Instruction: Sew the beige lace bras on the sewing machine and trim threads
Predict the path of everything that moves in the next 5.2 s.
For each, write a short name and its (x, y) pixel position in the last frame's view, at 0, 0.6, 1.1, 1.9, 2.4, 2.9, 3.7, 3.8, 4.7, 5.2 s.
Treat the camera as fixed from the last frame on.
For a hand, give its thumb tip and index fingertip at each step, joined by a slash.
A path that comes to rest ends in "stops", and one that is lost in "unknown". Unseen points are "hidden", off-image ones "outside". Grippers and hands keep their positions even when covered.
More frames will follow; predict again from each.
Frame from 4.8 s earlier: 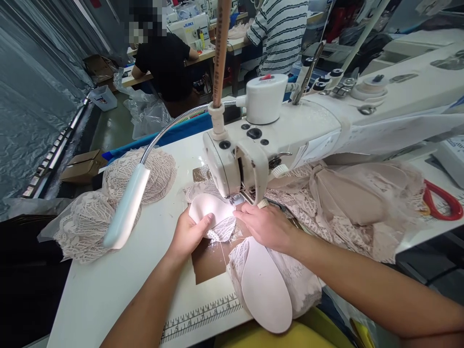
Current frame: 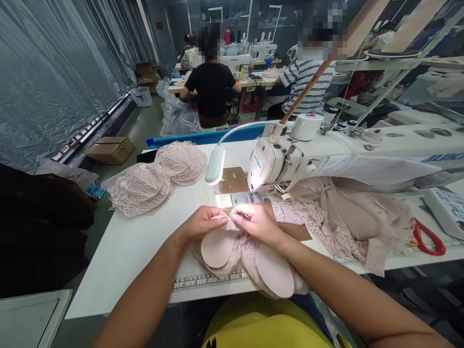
beige lace bra cup: (220, 246) (220, 245) (220, 245) (212, 250) (132, 174) (136, 179) (141, 186) stops
beige lace bra cup: (276, 269) (276, 269) (276, 269) (262, 251) (171, 158) (179, 160) stops
beige lace bra cup: hidden hidden hidden hidden hidden hidden (354, 252) (360, 276) (211, 285) (220, 291)
beige lace bra cup: hidden hidden hidden hidden hidden hidden (457, 281) (453, 304) (205, 257) (220, 245)
dark metal thread snips: (241, 216) (255, 208) (240, 221) (265, 224) (274, 224) (283, 223) (447, 273) (440, 286) (263, 256) (253, 250)
left hand: (228, 220)/(228, 226) (227, 220)/(227, 224) (228, 220)/(230, 222) (199, 239)/(204, 240) (125, 175)/(128, 166) unknown
right hand: (233, 215)/(233, 222) (246, 206)/(252, 216) (237, 224)/(233, 221) (254, 225)/(261, 232) (180, 164)/(172, 163) (273, 224)/(269, 225) (377, 260)/(378, 268) (378, 283)/(368, 285) (261, 253)/(242, 249) (250, 246)/(239, 237)

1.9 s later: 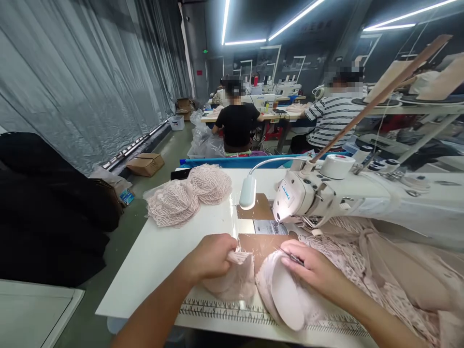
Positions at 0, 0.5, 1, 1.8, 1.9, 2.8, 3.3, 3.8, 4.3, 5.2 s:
beige lace bra cup: (233, 276) (171, 188) (172, 192) (173, 199) stops
beige lace bra cup: (289, 290) (202, 178) (206, 180) stops
beige lace bra cup: hidden hidden hidden (410, 316) outside (234, 313) (245, 322) (245, 265) (249, 262) outside
beige lace bra cup: hidden hidden hidden (393, 326) outside (216, 266) (234, 256) (185, 268) (178, 259) (178, 259)
dark metal thread snips: (294, 258) (299, 259) (305, 260) outside outside (283, 283) (276, 277) (345, 276) stops
left hand: (222, 260)/(227, 262) (168, 189)/(172, 182) unknown
right hand: (280, 257)/(288, 267) (214, 185)/(206, 184) (302, 261)/(296, 261) (444, 333)/outside outside (290, 289)/(267, 281) (276, 279)/(264, 268) (305, 283)/(293, 258) (294, 284)/(276, 264) outside

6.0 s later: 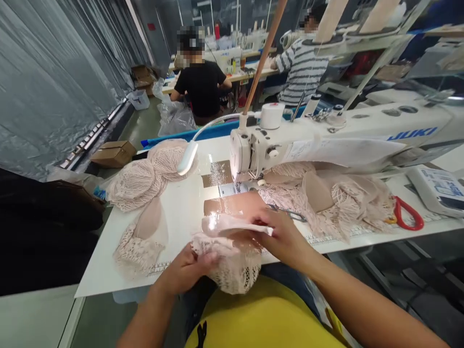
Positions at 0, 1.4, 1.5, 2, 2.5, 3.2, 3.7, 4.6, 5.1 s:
beige lace bra cup: (232, 253) (236, 211) (229, 220) (234, 233) (223, 244) (221, 249) (223, 248) (233, 246) (197, 199)
left hand: (215, 252)/(228, 251) (202, 225)/(229, 221) (230, 234)/(233, 220) (204, 266)/(207, 235) (223, 259)/(224, 230) (214, 244)/(218, 253) (216, 240)/(220, 243) (230, 236)/(230, 242) (202, 195)/(198, 203)
right hand: (253, 231)/(253, 232) (247, 216)/(249, 224) (235, 225)/(246, 235) (234, 234)/(239, 239) (226, 234)/(230, 240) (221, 236)/(222, 240) (222, 236)/(226, 240) (232, 233)/(238, 237) (265, 201)/(263, 205)

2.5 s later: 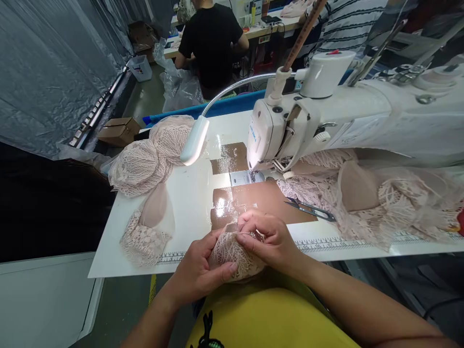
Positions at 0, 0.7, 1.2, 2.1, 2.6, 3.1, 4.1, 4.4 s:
beige lace bra cup: (238, 253) (236, 258) (237, 257) (249, 256) (202, 193) (232, 193) (232, 182) (231, 182)
left hand: (235, 265)/(237, 230) (225, 246)/(228, 254) (227, 241)/(232, 243) (244, 238)/(243, 243) (211, 186)/(207, 195) (258, 201)/(252, 202) (252, 186)/(254, 181) (249, 183)/(251, 181)
right hand: (240, 237)/(245, 244) (234, 239)/(234, 242) (235, 237)/(239, 241) (248, 236)/(254, 239) (291, 198)/(286, 201) (264, 199)/(260, 201) (268, 193)/(255, 188) (268, 193)/(255, 189)

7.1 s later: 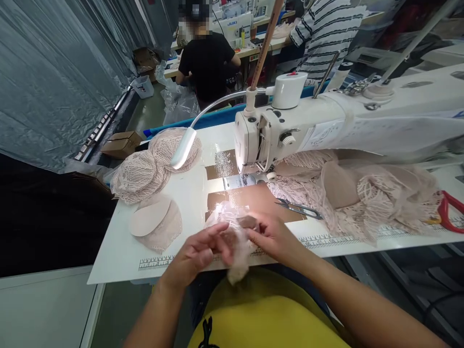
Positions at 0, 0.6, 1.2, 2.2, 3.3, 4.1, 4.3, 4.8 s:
beige lace bra cup: (231, 237) (231, 242) (227, 243) (246, 256) (240, 254) (246, 252) (248, 252) (202, 216)
left hand: (207, 249)/(223, 223) (213, 233)/(222, 227) (191, 222)/(215, 220) (217, 255)/(213, 219) (231, 235)/(229, 241) (236, 240)/(238, 242) (239, 236)/(236, 245) (183, 194)/(183, 197)
right hand: (247, 233)/(250, 234) (243, 223)/(250, 220) (246, 221)/(256, 231) (239, 241)/(241, 240) (238, 228)/(239, 229) (243, 233)/(247, 236) (245, 232)/(250, 235) (272, 203)/(269, 205)

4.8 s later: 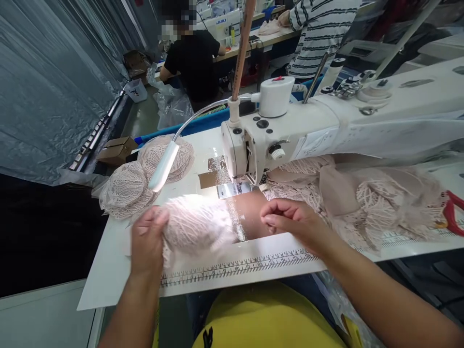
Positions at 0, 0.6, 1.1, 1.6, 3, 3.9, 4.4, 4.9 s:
beige lace bra cup: (197, 227) (217, 205) (215, 201) (217, 198) (214, 198) (232, 248) (233, 239) (240, 233)
left hand: (170, 212)/(171, 215) (243, 210)/(240, 216) (239, 203)/(244, 198) (237, 199)/(242, 193) (231, 199)/(224, 183) (235, 212)/(226, 211) (219, 204)/(221, 202) (241, 212)/(243, 198)
right hand: (265, 219)/(264, 220) (252, 207)/(246, 211) (254, 204)/(242, 198) (254, 204)/(242, 198) (253, 205)/(242, 205) (249, 215)/(245, 217) (252, 211)/(248, 215) (255, 205)/(244, 202)

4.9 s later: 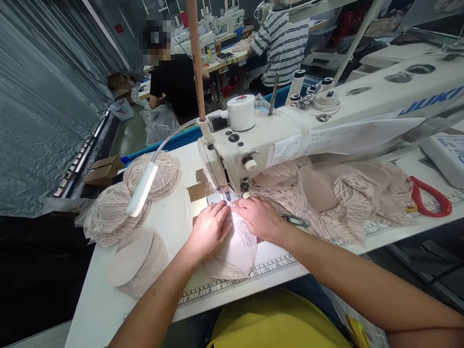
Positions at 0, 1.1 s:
beige lace bra cup: (232, 244) (208, 227)
left hand: (230, 222)/(232, 208) (221, 224)/(222, 230)

